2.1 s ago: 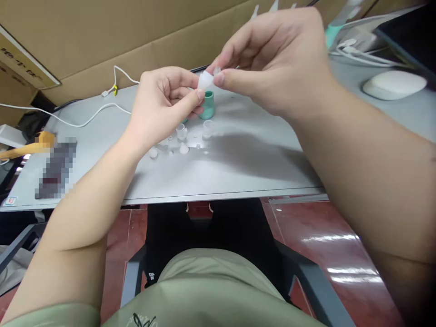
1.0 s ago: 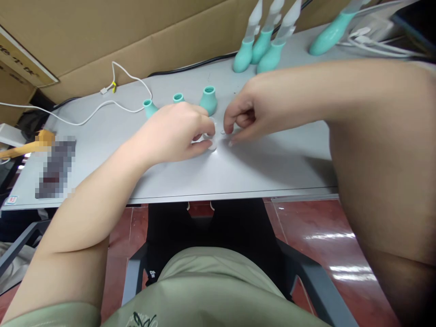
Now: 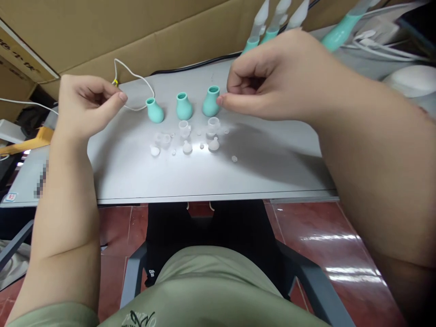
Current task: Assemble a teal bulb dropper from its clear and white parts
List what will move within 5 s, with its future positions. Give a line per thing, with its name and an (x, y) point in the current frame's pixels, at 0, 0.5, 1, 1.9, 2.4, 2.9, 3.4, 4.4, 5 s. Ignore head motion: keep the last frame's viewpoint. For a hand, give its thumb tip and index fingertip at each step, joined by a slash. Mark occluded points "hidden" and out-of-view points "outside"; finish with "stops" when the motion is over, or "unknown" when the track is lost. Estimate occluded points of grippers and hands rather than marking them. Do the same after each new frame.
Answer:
white cone nozzle tip: (155, 150) (155, 150) (153, 150) (162, 96) (173, 100) (172, 101) (174, 99) (174, 109) (173, 113)
tiny clear valve insert: (174, 153) (174, 153) (170, 150) (186, 92) (178, 96) (172, 99) (177, 98) hidden hidden
left hand: (134, 97)/(124, 105) (146, 136)/(139, 120) (148, 150)/(152, 150) (158, 111)/(148, 106) (174, 113)/(159, 111) (166, 111)/(158, 109) (172, 113)/(161, 111) (174, 116)/(176, 108) (169, 118)/(178, 119)
right hand: (224, 99)/(243, 101) (196, 107)/(204, 110) (175, 146)/(177, 150) (179, 98)/(179, 91) (171, 104)/(174, 101) (170, 100)/(177, 95) (167, 102)/(177, 99) (170, 120)/(174, 103) (172, 120)/(175, 107)

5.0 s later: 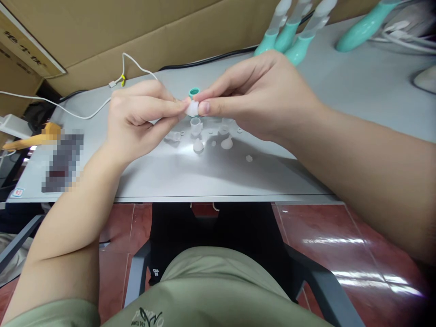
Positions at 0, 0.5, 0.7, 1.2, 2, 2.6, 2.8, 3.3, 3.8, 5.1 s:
white cone nozzle tip: (193, 108) (190, 106) (168, 117) (167, 154) stops
clear plastic tube: (173, 137) (173, 137) (173, 137) (173, 137) (172, 136) (163, 116) (158, 98) (165, 86) (170, 87) (175, 92)
small translucent round cap: hidden hidden hidden hidden hidden hidden hidden (185, 84) (178, 87) (181, 95)
left hand: (189, 113)/(195, 115) (189, 122)/(190, 107) (169, 128)/(176, 108) (158, 153)/(166, 153) (165, 140)/(173, 138) (174, 128)/(166, 122) (173, 112)/(161, 103) (180, 87)/(172, 87) (185, 85)/(174, 90) (199, 100)/(181, 99)
right hand: (190, 115)/(193, 101) (189, 112)/(192, 101) (179, 124)/(173, 127) (183, 134)/(188, 135) (185, 131)/(185, 134) (190, 132)/(189, 135) (185, 123)/(181, 130) (186, 85)/(183, 85) (176, 94)/(180, 86) (174, 105)/(186, 94)

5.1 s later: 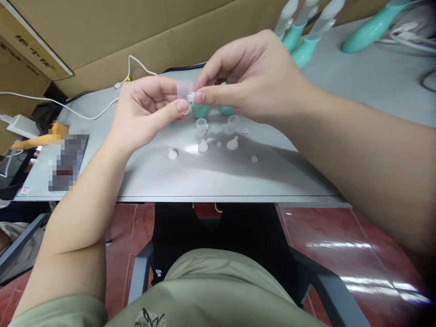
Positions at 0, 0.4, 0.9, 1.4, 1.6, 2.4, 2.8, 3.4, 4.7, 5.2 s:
clear plastic tube: (185, 94) (186, 95) (187, 98) (186, 102) (181, 90) (203, 77) (201, 82) (202, 77) (190, 88) (190, 93)
teal rubber bulb: hidden hidden hidden hidden hidden (171, 109) (172, 98) (175, 102) (163, 103) (163, 104)
small translucent round cap: (191, 96) (192, 100) (193, 103) (192, 108) hidden hidden hidden hidden hidden hidden
left hand: (208, 101)/(189, 100) (196, 113)/(184, 101) (197, 115)/(188, 110) (193, 122)/(187, 109) (190, 112)/(181, 93) (173, 118)/(169, 98) (174, 107)/(169, 85) (188, 119)/(180, 98) (182, 118)/(182, 88) (182, 114)/(183, 90)
right hand: (184, 106)/(195, 95) (182, 106)/(193, 99) (182, 111)/(193, 105) (181, 114)/(193, 111) (180, 111)/(179, 84) (190, 78)/(199, 69) (188, 85)/(198, 74) (191, 80)/(198, 66) (176, 108)/(187, 88) (177, 107)/(184, 97)

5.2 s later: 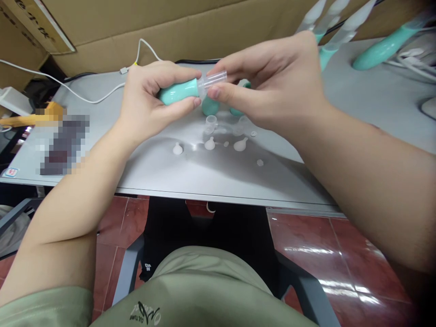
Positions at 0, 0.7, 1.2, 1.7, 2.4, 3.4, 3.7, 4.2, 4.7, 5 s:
white cone nozzle tip: (178, 149) (178, 149) (178, 149) (178, 149) (183, 152) (210, 81) (208, 88) (207, 92) (208, 95) (206, 98)
clear plastic tube: (213, 83) (210, 89) (211, 90) (204, 96) (187, 87) (193, 92) (193, 94) (191, 95) (193, 98) (194, 100)
teal rubber bulb: (180, 92) (179, 96) (181, 96) (176, 98) (162, 90) (167, 97) (168, 96) (167, 97) (169, 99) (171, 101)
small translucent round cap: hidden hidden hidden hidden (188, 96) hidden hidden (191, 103) (193, 105) (193, 108)
left hand: (199, 106)/(202, 80) (200, 114)/(204, 84) (198, 119)/(208, 82) (196, 114)/(198, 88) (183, 103)/(185, 86) (199, 100)/(194, 98) (198, 107)/(193, 91) (196, 115)/(183, 94) (195, 121)/(186, 96) (202, 114)/(189, 99)
right hand: (198, 97)/(204, 87) (198, 103)/(203, 102) (196, 115)/(205, 107) (191, 112)/(200, 106) (190, 141)/(193, 157) (209, 81)/(211, 78) (207, 91)/(207, 83) (207, 99)/(203, 95) (209, 100)/(205, 100) (206, 103)/(208, 105)

